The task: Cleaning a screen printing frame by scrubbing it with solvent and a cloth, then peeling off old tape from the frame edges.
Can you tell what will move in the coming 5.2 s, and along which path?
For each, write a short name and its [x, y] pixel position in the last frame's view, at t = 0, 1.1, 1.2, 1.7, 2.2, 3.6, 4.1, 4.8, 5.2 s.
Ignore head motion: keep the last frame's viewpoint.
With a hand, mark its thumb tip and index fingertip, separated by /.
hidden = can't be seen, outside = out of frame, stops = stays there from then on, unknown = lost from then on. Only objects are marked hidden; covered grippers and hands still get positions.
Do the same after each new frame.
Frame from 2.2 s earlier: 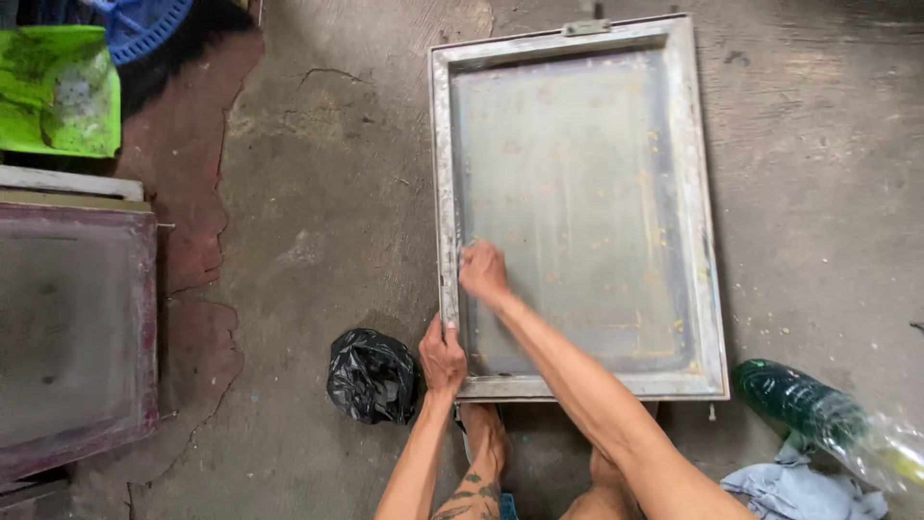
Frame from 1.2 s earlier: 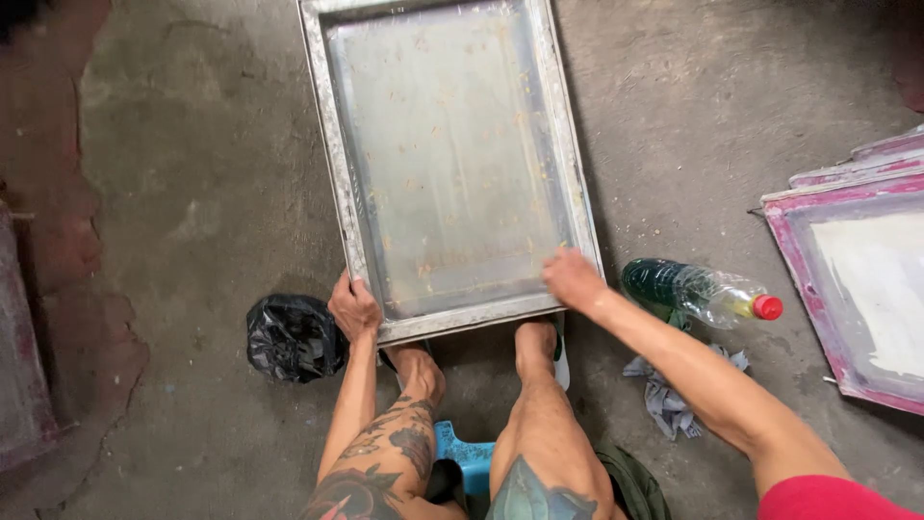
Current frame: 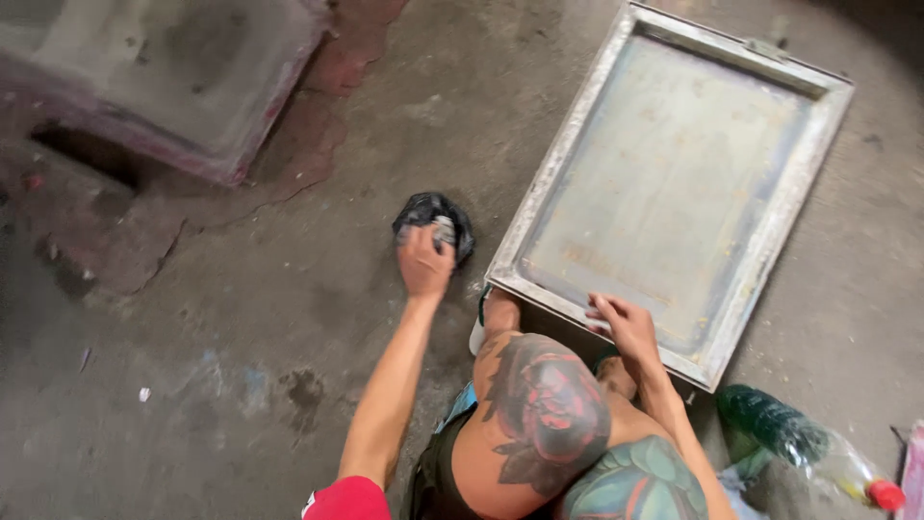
screen printing frame: [671, 191] [761, 143] [770, 112] [633, 82] [658, 195] [667, 187] stops
large light blue cloth: [742, 484] [742, 484] [742, 484] [742, 484] [742, 484] outside outside [771, 494] [771, 494]
small light blue cloth piece: hidden hidden hidden hidden hidden hidden hidden [837, 437] [777, 283]
left hand: [442, 246]/[438, 230] outside/[878, 196] outside/[860, 124] [480, 93]/[506, 30] [498, 236]/[507, 216] [748, 238]/[774, 229] outside [698, 404]/[701, 403] [740, 288]/[738, 283]
right hand: [597, 298]/[592, 298] [880, 319]/[846, 335] [902, 287]/[883, 301] [714, 248]/[677, 265] [731, 348]/[703, 351] outside outside outside [839, 264]/[838, 255]

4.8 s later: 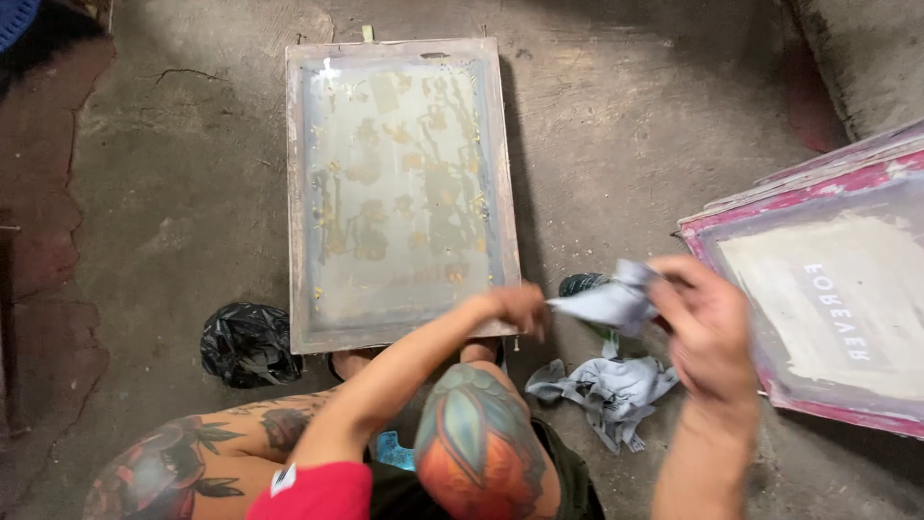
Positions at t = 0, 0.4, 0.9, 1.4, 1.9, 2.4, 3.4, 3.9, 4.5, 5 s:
screen printing frame: [401, 192] [401, 192] [401, 192] [401, 192] [401, 192] [401, 192] [401, 192] [417, 186] stops
small light blue cloth piece: [609, 300] [490, 228] [396, 252] [388, 253] [388, 253] [388, 253] [388, 253] [383, 244] [467, 216] [398, 170]
red-capped plastic bottle of green solvent: [585, 289] [585, 289] [585, 289] [603, 274] [542, 276] [473, 283] [614, 345] stops
left hand: [539, 337]/[542, 333] [463, 252]/[459, 250] [350, 278]/[334, 271] [217, 215]/[186, 217] [256, 335]/[220, 300] [271, 341]/[232, 285] [283, 286]/[287, 274] [304, 286]/[314, 293] [309, 286]/[318, 299] [301, 291]/[319, 290]
right hand: [650, 281]/[639, 272] [510, 191]/[506, 185] [537, 342]/[544, 358] [594, 260]/[622, 236] [498, 278]/[495, 244] [440, 281]/[445, 274] [610, 349]/[653, 331] [388, 288]/[382, 245] [437, 246]/[474, 208] [357, 217]/[383, 180]

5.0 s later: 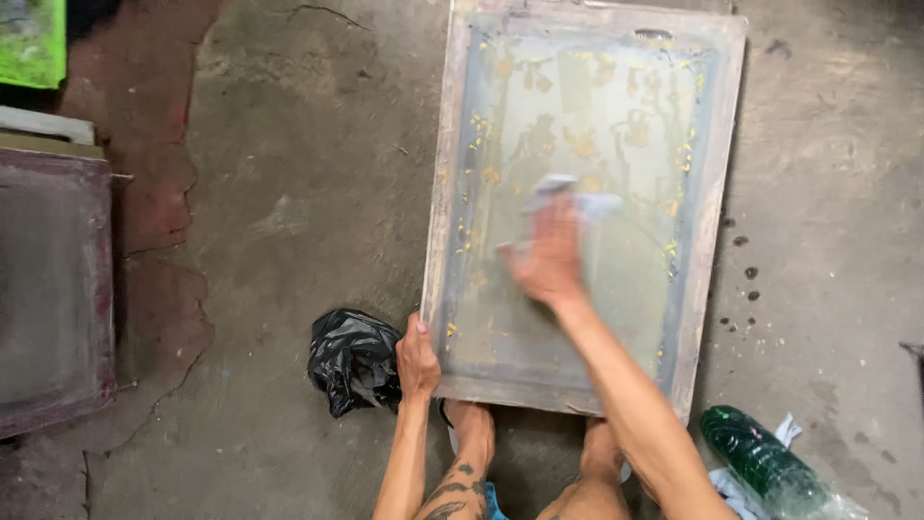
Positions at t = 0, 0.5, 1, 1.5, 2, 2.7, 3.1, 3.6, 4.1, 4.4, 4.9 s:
small light blue cloth piece: [567, 202] [450, 257] [467, 312] [465, 299] [455, 317] [459, 324] [459, 322] [476, 238] [468, 229] [468, 223] [461, 232]
left hand: [416, 326]/[433, 319] [392, 322]/[433, 314] [415, 331]/[439, 327] [400, 323]/[430, 314] [396, 321]/[430, 316] [401, 305]/[432, 301] [401, 321]/[432, 315] [413, 323]/[433, 324] [421, 326]/[434, 324] stops
right hand: [495, 244]/[537, 202] [435, 314]/[442, 252] [446, 369]/[458, 307] [465, 330]/[454, 319] [450, 348]/[446, 341] [457, 354]/[450, 348] [454, 355]/[451, 347] [479, 237]/[471, 234] [466, 261]/[462, 260] [468, 258]/[465, 258] [462, 252]/[458, 249]

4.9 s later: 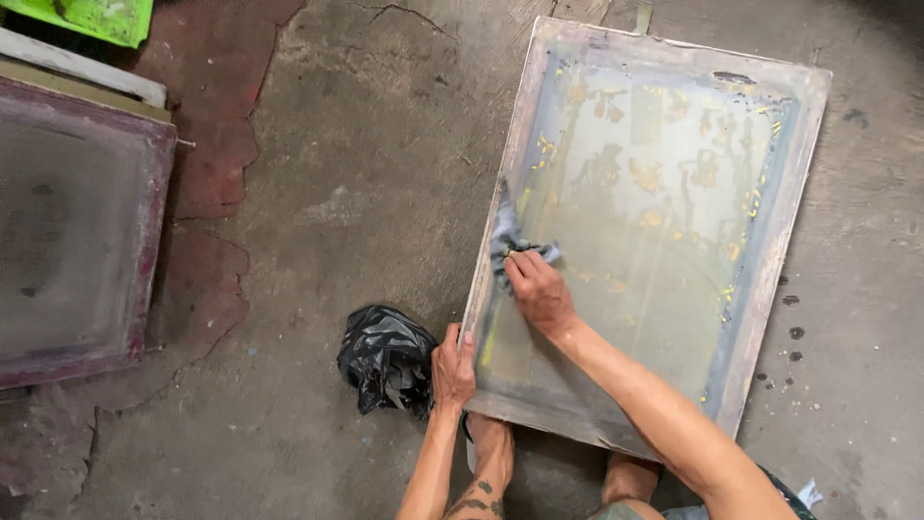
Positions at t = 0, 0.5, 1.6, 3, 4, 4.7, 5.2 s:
small light blue cloth piece: [515, 248] [522, 207] [532, 140] [540, 136] [530, 170] [544, 96] [559, 81]
right hand: [511, 268]/[507, 264] [527, 217]/[521, 213] [539, 168]/[534, 170] [521, 169]/[537, 132] [548, 158]/[543, 150] [557, 104]/[550, 71] [562, 88]/[597, 54]

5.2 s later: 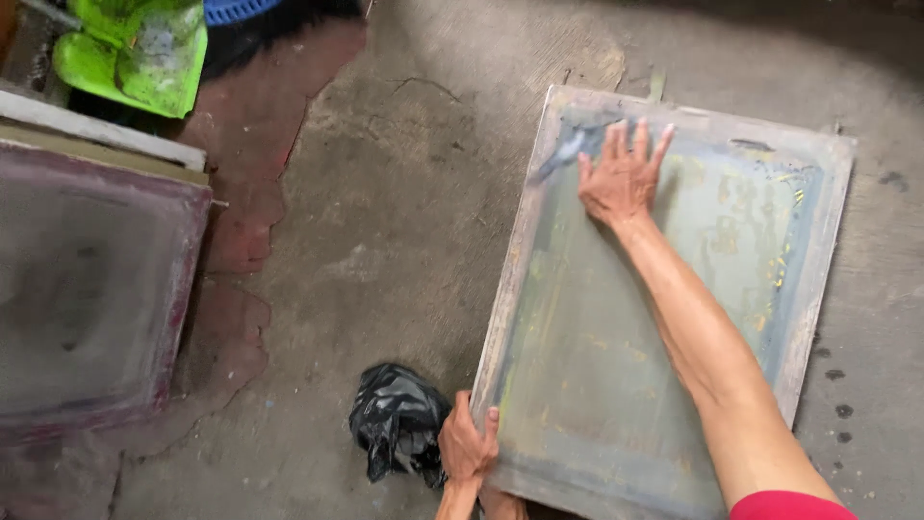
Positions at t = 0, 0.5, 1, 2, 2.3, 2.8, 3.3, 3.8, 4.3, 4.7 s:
screen printing frame: [661, 315] [654, 319] [647, 319] [634, 323] [640, 323] [640, 316] [631, 307] [629, 292] [641, 299] [633, 299]
small light blue cloth piece: [575, 147] [680, 170] [688, 174] [770, 201] [768, 230] [740, 345] [730, 377] [751, 389] [729, 495] [723, 500]
right hand: [577, 154]/[612, 121] [628, 187]/[627, 187] [643, 182]/[678, 155] [726, 210]/[784, 182] [726, 231]/[784, 207] [685, 356]/[739, 331] [672, 400]/[720, 367] [703, 404]/[748, 378] outside/[716, 491] [672, 513]/[720, 482]

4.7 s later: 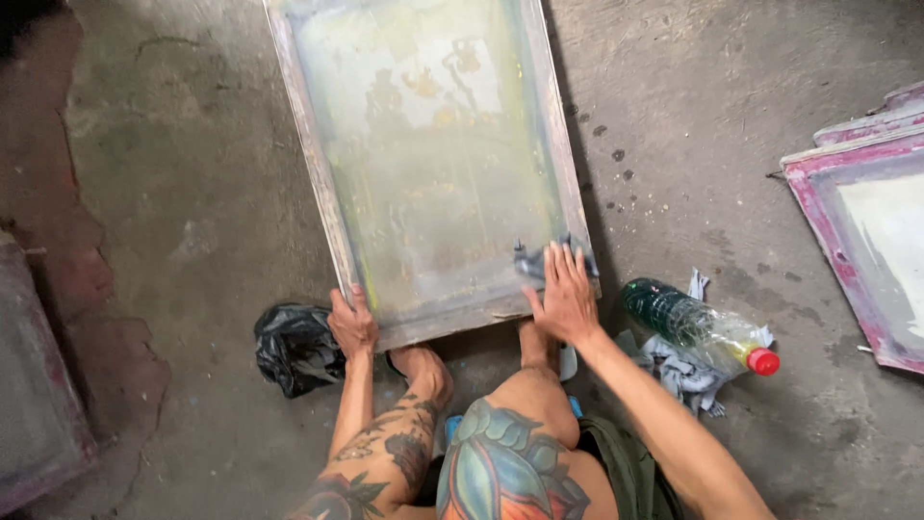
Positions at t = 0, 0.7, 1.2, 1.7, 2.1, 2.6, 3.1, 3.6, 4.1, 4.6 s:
small light blue cloth piece: [549, 260] [536, 253] [538, 244] [526, 187] [533, 190] [512, 96] [518, 104] [512, 99] [524, 112] [519, 85]
right hand: [520, 289]/[543, 250] [553, 242]/[546, 240] [554, 226]/[551, 228] [547, 164]/[538, 165] [543, 174]/[531, 171] [517, 53]/[513, 60] [536, 84]/[518, 85] [534, 69]/[517, 72] [531, 92]/[524, 87] [504, 114]/[511, 71]

